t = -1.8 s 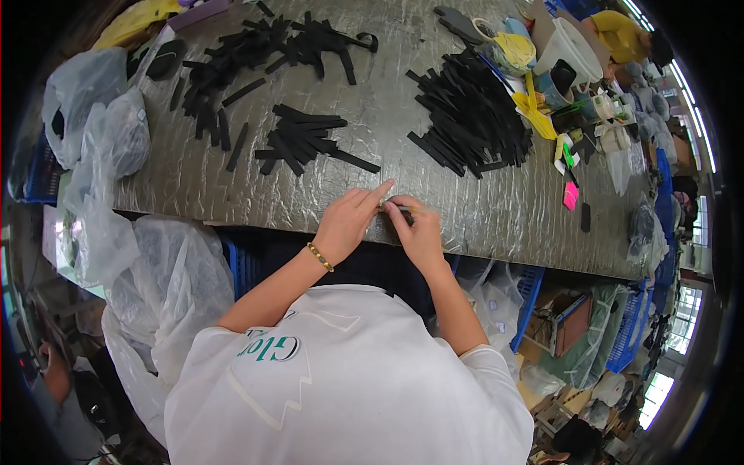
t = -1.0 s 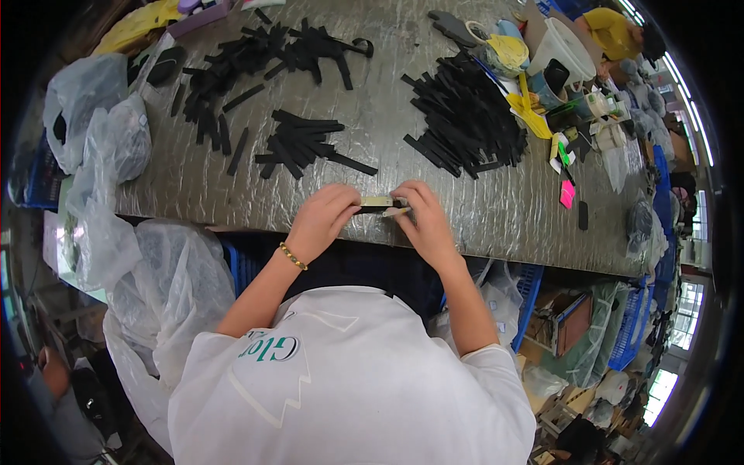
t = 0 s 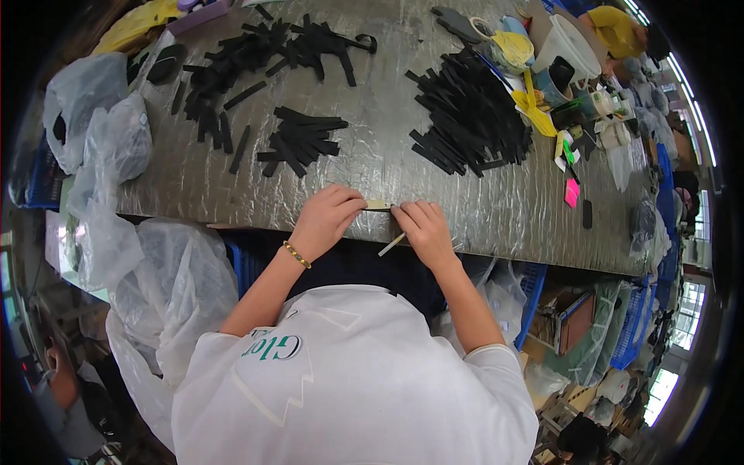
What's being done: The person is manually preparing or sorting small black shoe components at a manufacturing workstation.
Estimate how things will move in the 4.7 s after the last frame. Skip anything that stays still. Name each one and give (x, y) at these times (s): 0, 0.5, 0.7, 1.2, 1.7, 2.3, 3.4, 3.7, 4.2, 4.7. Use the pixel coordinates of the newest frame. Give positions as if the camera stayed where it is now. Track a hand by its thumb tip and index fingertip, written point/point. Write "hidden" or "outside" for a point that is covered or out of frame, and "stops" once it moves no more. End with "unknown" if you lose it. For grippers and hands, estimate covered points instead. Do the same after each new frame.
yellowish template strip: (372, 203) (378, 208) (380, 207) (380, 208) (379, 208) (378, 208) (323, 176) (288, 159) (279, 170) (363, 200)
thin marking pen: (393, 243) (401, 225) (401, 226) (434, 205) (423, 210) (407, 210) (389, 230) (419, 185) (351, 176) (396, 210)
black strip: (377, 209) (392, 208) (392, 208) hidden hidden hidden (370, 205) (393, 191) (432, 167) (432, 167)
black strip: hidden hidden hidden hidden hidden hidden hidden hidden (327, 169) (367, 204)
left hand: (359, 214)/(362, 205) (357, 222)/(370, 213) (359, 222)/(374, 213) (365, 222)/(385, 213) (367, 221)/(386, 213) (367, 215)/(389, 187) (310, 189)/(308, 181) (285, 173)/(278, 165) (278, 183)/(272, 177) (350, 212)/(350, 204)
right hand: (401, 226)/(396, 210) (392, 217)/(402, 211) (393, 216)/(402, 212) (431, 196)/(420, 203) (403, 206)/(403, 207) (387, 210)/(386, 209) (393, 217)/(395, 204) (416, 185)/(422, 171) (347, 180)/(348, 166) (394, 214)/(394, 191)

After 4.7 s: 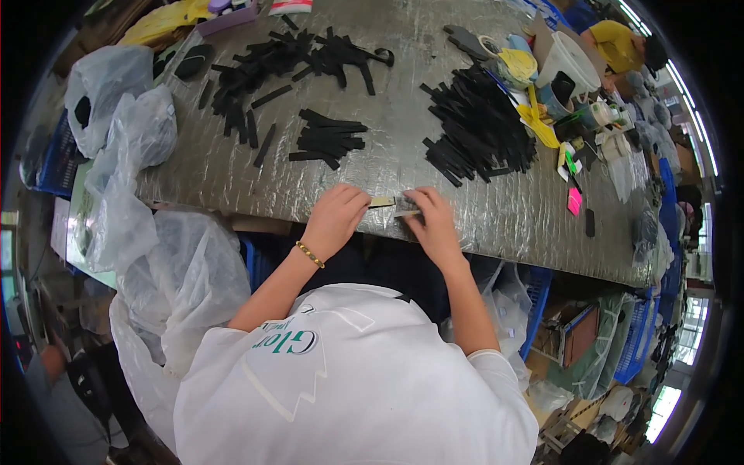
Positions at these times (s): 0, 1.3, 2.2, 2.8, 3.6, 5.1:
yellowish template strip: (378, 201) (382, 207) (379, 207) (380, 206) (320, 179) (380, 207)
thin marking pen: (408, 213) (422, 206) (410, 208) (396, 204) (425, 199) (399, 221)
black strip: (381, 206) hidden hidden hidden (414, 177) (423, 172)
left hand: (365, 212)/(366, 204) (369, 222)/(385, 211) (367, 214)/(383, 192) (368, 213)/(381, 189) (313, 193)/(311, 187) (364, 220)/(373, 211)
right hand: (406, 217)/(406, 195) (407, 201)/(403, 208) (394, 205)/(393, 207) (402, 205)/(399, 196) (415, 198)/(420, 186) (392, 217)/(399, 214)

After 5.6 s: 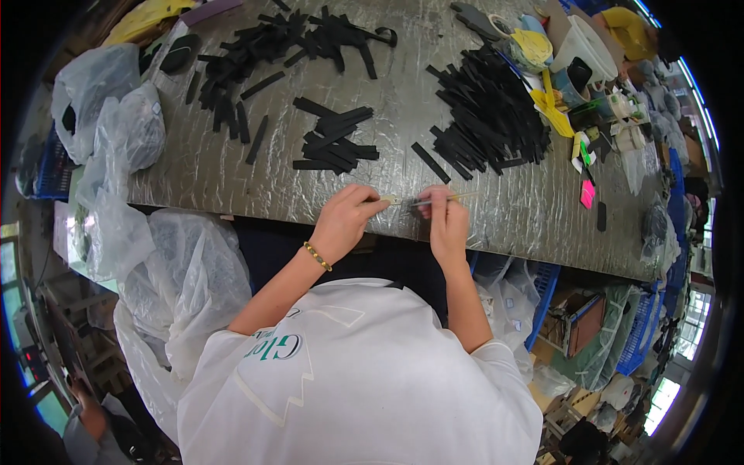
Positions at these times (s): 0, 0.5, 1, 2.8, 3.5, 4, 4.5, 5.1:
yellowish template strip: (385, 200) (385, 200) (381, 202) (364, 199) (389, 207) (393, 205) (400, 205) (402, 205)
thin marking pen: (437, 200) (424, 202) (416, 203) (407, 162) (410, 244) (411, 215) (417, 219) (451, 210)
black strip: hidden hidden hidden (412, 166) (448, 168) stops
black strip: hidden hidden hidden (369, 202) (392, 214) (403, 207) (412, 206) hidden
left hand: (368, 214)/(387, 205) (370, 214)/(390, 205) (373, 208)/(390, 184) (349, 202)/(348, 194) (366, 207)/(371, 202) (380, 217)/(383, 209) (379, 219)/(393, 209) (381, 222)/(403, 210)
right hand: (429, 194)/(421, 197) (407, 200)/(408, 200) (396, 201)/(394, 201) (405, 169)/(410, 155) (414, 229)/(417, 212) (403, 215)/(410, 201) (410, 215)/(419, 209) (443, 202)/(435, 206)

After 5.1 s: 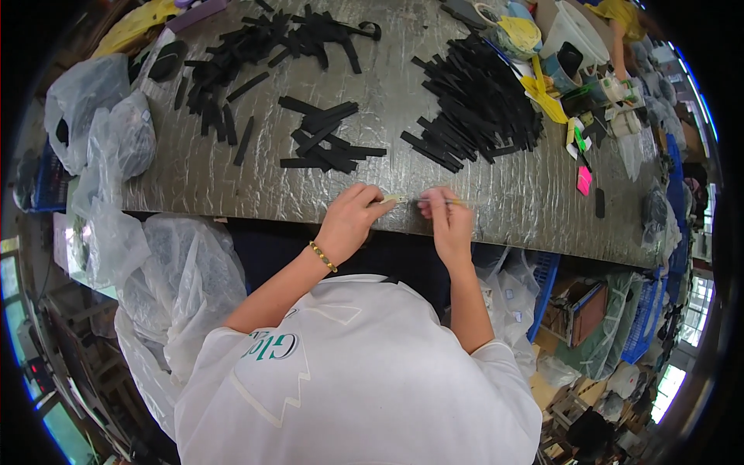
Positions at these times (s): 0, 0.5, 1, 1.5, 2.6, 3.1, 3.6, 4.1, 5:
yellowish template strip: (392, 199) (391, 199) (387, 199) (389, 198) (328, 172) (381, 201) (388, 201) stops
thin marking pen: (442, 201) (432, 202) (418, 205) (405, 199) (383, 182) (398, 239) (406, 222) (427, 210) (429, 202)
black strip: (364, 151) (364, 151) (364, 151) (364, 151) (365, 151) (385, 206) (402, 202) hidden hidden
left hand: (371, 217)/(393, 203) (372, 216)/(394, 204) (375, 208)/(392, 181) (377, 205)/(391, 178) (316, 187)/(312, 181) (364, 212)/(368, 204) (364, 216)/(377, 206) (367, 216)/(387, 205) (371, 217)/(393, 205)
right hand: (433, 193)/(425, 198) (413, 198)/(411, 199) (397, 204)/(396, 203) (412, 201)/(406, 189) (395, 166)/(393, 153) (407, 221)/(404, 204) (398, 211)/(410, 203) (418, 202)/(421, 200) (413, 198)/(413, 199)

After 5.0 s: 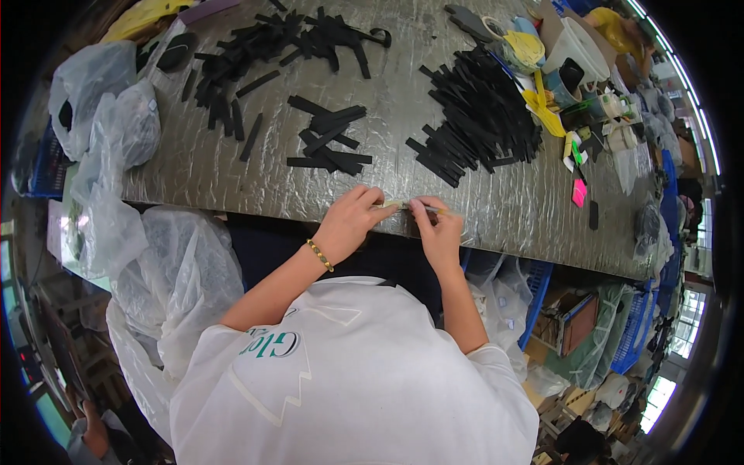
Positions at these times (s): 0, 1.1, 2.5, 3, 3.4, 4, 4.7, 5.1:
yellowish template strip: (389, 206) (389, 204) (356, 189) (382, 208) stops
thin marking pen: (429, 208) (412, 204) (388, 231) (405, 220) (405, 221) (439, 210) (426, 211) (410, 208)
black strip: hidden hidden (370, 196) (399, 207) (399, 208) hidden hidden hidden
left hand: (372, 220)/(394, 209) (375, 211)/(391, 186) (341, 199)/(340, 188) (362, 222)/(373, 213) (367, 220)/(385, 210) (373, 222)/(393, 210) (371, 221)/(393, 206) (372, 214)/(392, 185)
right hand: (414, 203)/(413, 204) (412, 208)/(412, 196) (397, 209)/(390, 194) (398, 216)/(409, 208) (400, 216)/(408, 211) (416, 205)/(413, 209) (408, 209)/(408, 208) (389, 207)/(389, 205)

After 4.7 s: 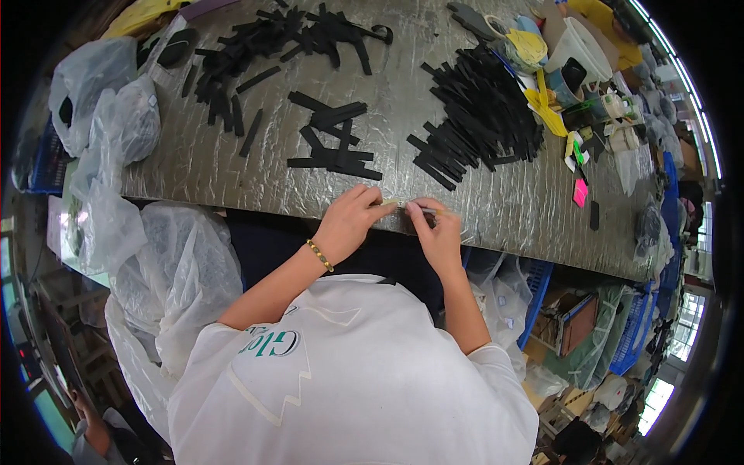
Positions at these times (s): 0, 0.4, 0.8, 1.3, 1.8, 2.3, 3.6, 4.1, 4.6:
yellowish template strip: (388, 205) (384, 204) (391, 203) (350, 181) (307, 164) (311, 155) (335, 161) (378, 196) (387, 198)
thin marking pen: (428, 209) (412, 206) (407, 208) (398, 224) (342, 163) (340, 153) (382, 199) (398, 206) (407, 213)
black strip: hidden hidden hidden (374, 204) (434, 179) (434, 179) hidden hidden hidden
black strip: (357, 172) (357, 172) (357, 172) (357, 172) (340, 166) (330, 163) (360, 178) (393, 197) (401, 199)
left hand: (372, 218)/(395, 204) (373, 211)/(394, 182) (374, 211)/(391, 185) (336, 193)/(334, 185) (300, 179)/(296, 170) (307, 169)/(301, 159) (327, 179)/(324, 169) (363, 203)/(366, 196) (368, 211)/(381, 201)
right hand: (409, 207)/(409, 206) (391, 205)/(390, 203) (408, 212)/(406, 197) (398, 216)/(400, 202) (343, 170)/(359, 164) (341, 160)/(356, 156) (389, 189)/(387, 175) (391, 212)/(397, 192) (400, 209)/(408, 203)

